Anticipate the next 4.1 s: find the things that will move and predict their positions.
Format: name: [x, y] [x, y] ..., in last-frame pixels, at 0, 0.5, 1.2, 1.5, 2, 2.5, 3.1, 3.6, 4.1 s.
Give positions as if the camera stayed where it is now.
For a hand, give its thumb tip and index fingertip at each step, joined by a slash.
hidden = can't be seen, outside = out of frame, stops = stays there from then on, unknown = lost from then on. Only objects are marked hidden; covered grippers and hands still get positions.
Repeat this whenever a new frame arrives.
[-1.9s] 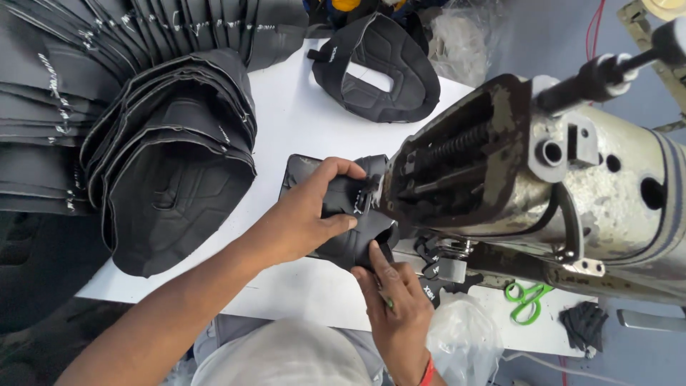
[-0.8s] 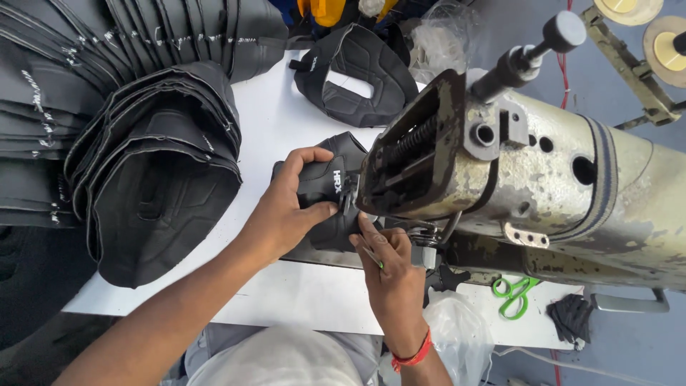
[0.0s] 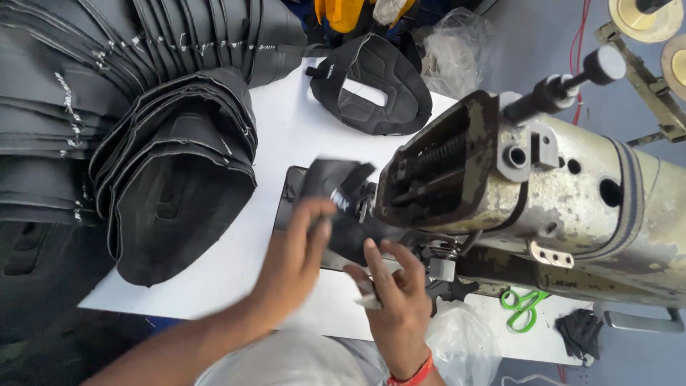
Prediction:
black shoe upper with HRX patch: [341, 209] [338, 227] [338, 232] [338, 233] [347, 228] [356, 218] [347, 207] [349, 191] [361, 170]
green thread snips: [370, 301] [370, 283] [369, 279] [367, 293] [374, 271] [385, 258] [386, 262] [383, 257] [420, 275]
left hand: [325, 229]/[327, 211] [349, 206]/[356, 170] [347, 220]/[354, 199] [338, 233]/[351, 206] [344, 239]/[357, 203] [347, 237]/[350, 186] [350, 198]/[388, 174] [359, 185]/[383, 167] [352, 162]/[364, 109]
right hand: [354, 269]/[369, 241] [379, 280]/[373, 231] [378, 272]/[370, 230] [378, 271]/[366, 242] [383, 251]/[378, 227] [393, 238]/[380, 218] [395, 254]/[385, 219] [395, 261]/[386, 219] [411, 268]/[413, 261]

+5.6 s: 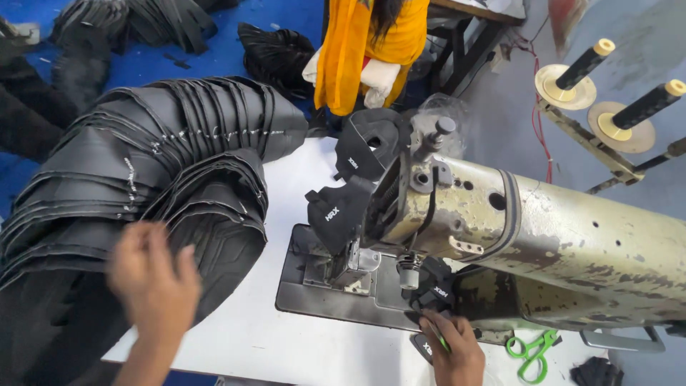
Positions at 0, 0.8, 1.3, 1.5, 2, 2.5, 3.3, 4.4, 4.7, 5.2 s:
black shoe upper: [59, 316] [59, 316] [180, 323] [263, 332] [310, 352] [351, 335] [364, 333] [343, 339] [338, 341] [335, 339]
black HRX heel patch: [427, 322] [344, 368] [364, 358] [383, 345] [418, 379] [397, 351] [356, 346] [342, 340] stops
green thread snips: [441, 339] [371, 375] [393, 370] [411, 361] [432, 375] [441, 342] [406, 360] [414, 328] [388, 320] [385, 319]
left hand: [192, 251]/[165, 227] [175, 270]/[156, 238] [132, 307]/[139, 276] [250, 334]/[242, 309] [309, 377]/[316, 366] [343, 352]/[346, 318] [348, 328]/[348, 310] [346, 326]/[338, 317] [341, 324]/[335, 315] [339, 324]/[338, 313]
right hand: [423, 328]/[427, 313] [355, 374]/[363, 353] [370, 367]/[378, 364] [389, 356]/[393, 352] [412, 368]/[406, 368] [410, 350]/[410, 347] [370, 357]/[380, 346] [370, 334]/[392, 285] [348, 341]/[378, 312] [348, 344]/[378, 314]

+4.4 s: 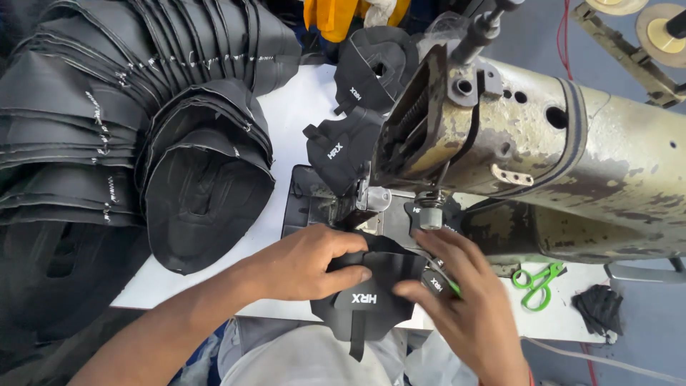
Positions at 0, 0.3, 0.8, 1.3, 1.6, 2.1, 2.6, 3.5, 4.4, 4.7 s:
black shoe upper: [367, 292] [359, 292] [356, 291] [354, 291] [351, 294] [358, 253] [358, 232] [359, 214] [356, 210] [353, 209]
black HRX heel patch: [364, 292] [356, 291] [353, 289] [352, 290] [350, 291] [352, 243] [355, 216] [359, 194] [351, 191] [351, 184]
green thread snips: [446, 279] [410, 268] [407, 268] [409, 267] [412, 273] [410, 233] [417, 216] hidden [411, 211] [401, 225]
left hand: [367, 277]/[356, 268] [361, 275]/[353, 266] [360, 275]/[355, 263] [354, 273]/[347, 264] [351, 274]/[345, 268] [353, 236]/[354, 238] [355, 215]/[359, 218] [357, 189]/[357, 190] [351, 211]/[335, 164] [346, 198]/[352, 154]
right hand: [396, 285]/[420, 232] [368, 292]/[398, 260] [368, 294]/[398, 263] [373, 297]/[399, 265] [372, 302]/[397, 264] [375, 258]/[399, 225] [375, 233]/[384, 203] [376, 212]/[384, 199] [411, 221]/[375, 201] [379, 222]/[398, 209]

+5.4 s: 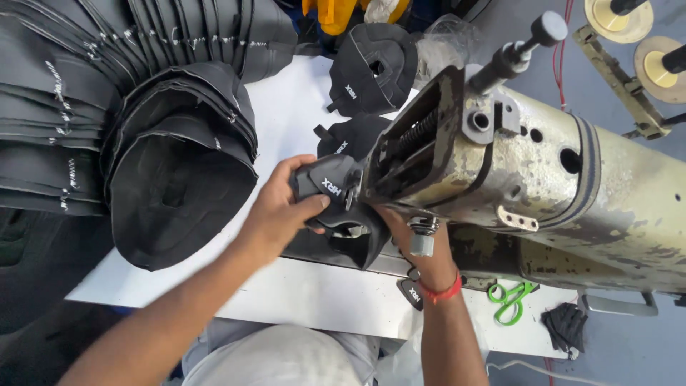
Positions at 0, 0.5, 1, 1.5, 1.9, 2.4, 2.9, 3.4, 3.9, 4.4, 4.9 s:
black shoe upper with HRX patch: [352, 137] [352, 137] [352, 137] [352, 137] [285, 158] [314, 148] [266, 124] [303, 134] [312, 172] [354, 32] hidden
black shoe upper: [341, 209] [329, 190] [321, 210] [341, 226] [321, 238] [321, 238] [321, 238] [321, 238] [332, 238] [339, 238] [336, 232]
black HRX heel patch: [331, 188] [330, 188] [332, 188] [337, 213] [335, 216] [335, 216] [335, 216] [335, 219] stops
green thread snips: hidden hidden hidden hidden hidden [384, 278] [357, 259] [380, 261] [397, 263] [410, 265] [396, 238]
left hand: [327, 204]/[319, 163] [334, 217]/[313, 176] [318, 154]/[310, 139] [329, 206]/[319, 184] [263, 200]/[253, 199] [299, 171]/[264, 150] [269, 188]/[232, 177] [286, 213]/[262, 204] [254, 261]/[175, 231] [305, 245]/[320, 184] [327, 253]/[334, 211]
right hand: [378, 206]/[376, 192] [404, 203]/[403, 196] [416, 217]/[413, 212] [397, 214]/[402, 216] [420, 269]/[419, 266] [361, 276]/[386, 265] [324, 248]/[361, 236] [300, 205]/[335, 210] [317, 222]/[321, 208] [393, 259]/[387, 250] [372, 228]/[363, 224]

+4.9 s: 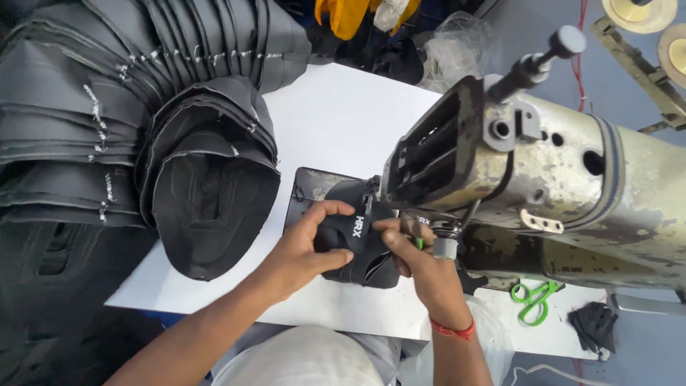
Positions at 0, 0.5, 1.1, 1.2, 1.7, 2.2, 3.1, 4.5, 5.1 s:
black shoe upper: [359, 236] [357, 243] [353, 245] [352, 246] [351, 245] [354, 242] [352, 236] [348, 204] [361, 198]
black HRX heel patch: [358, 226] [361, 224] [358, 224] [358, 224] [357, 223] [357, 225] [357, 221] [357, 200] [367, 197]
green thread snips: [417, 240] [411, 238] [413, 235] [413, 236] [414, 233] [420, 241] [417, 233] [389, 275] [374, 277]
left hand: [349, 257]/[354, 215] [355, 224]/[350, 216] [355, 231]/[348, 219] [357, 231]/[348, 220] [357, 231]/[347, 219] [358, 228]/[346, 218] [319, 205]/[341, 203] [353, 221]/[356, 187] [361, 216]/[343, 167]
right hand: [393, 230]/[384, 226] [379, 236]/[396, 243] [383, 234]/[389, 229] [383, 233]/[387, 228] [387, 229]/[387, 225] [400, 233]/[399, 223] [383, 229]/[387, 217] [361, 264]/[378, 235] [359, 258]/[374, 229]

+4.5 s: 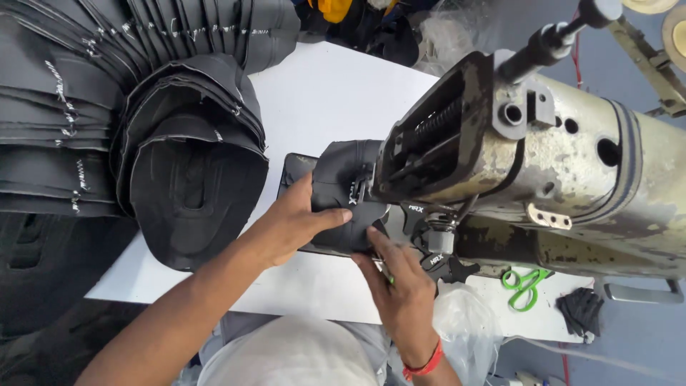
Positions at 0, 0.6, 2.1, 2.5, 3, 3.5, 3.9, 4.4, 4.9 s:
black shoe upper: [345, 198] [360, 192] [346, 212] [344, 215] [343, 217] [350, 213] [354, 202] [349, 175] [365, 155]
black HRX heel patch: [354, 193] [366, 189] [343, 203] [348, 205] [350, 203] [351, 206] [362, 178] [363, 166] [363, 152]
green thread snips: [385, 271] [369, 272] [375, 270] [373, 267] [371, 264] [388, 243] [393, 236] [393, 236] [401, 286]
left hand: [349, 215]/[352, 179] [357, 210]/[340, 158] [334, 184]/[338, 166] [347, 193]/[340, 162] [344, 212]/[359, 185] [348, 214]/[355, 183] [359, 188]/[364, 166] [376, 164]/[392, 154] [359, 132]/[349, 115]
right hand: [356, 260]/[375, 230] [354, 253]/[370, 224] [378, 252]/[372, 217] [383, 250]/[372, 219] [385, 254]/[372, 218] [402, 236]/[383, 204] [401, 228]/[389, 199] [397, 233]/[393, 197] [381, 278]/[386, 263]

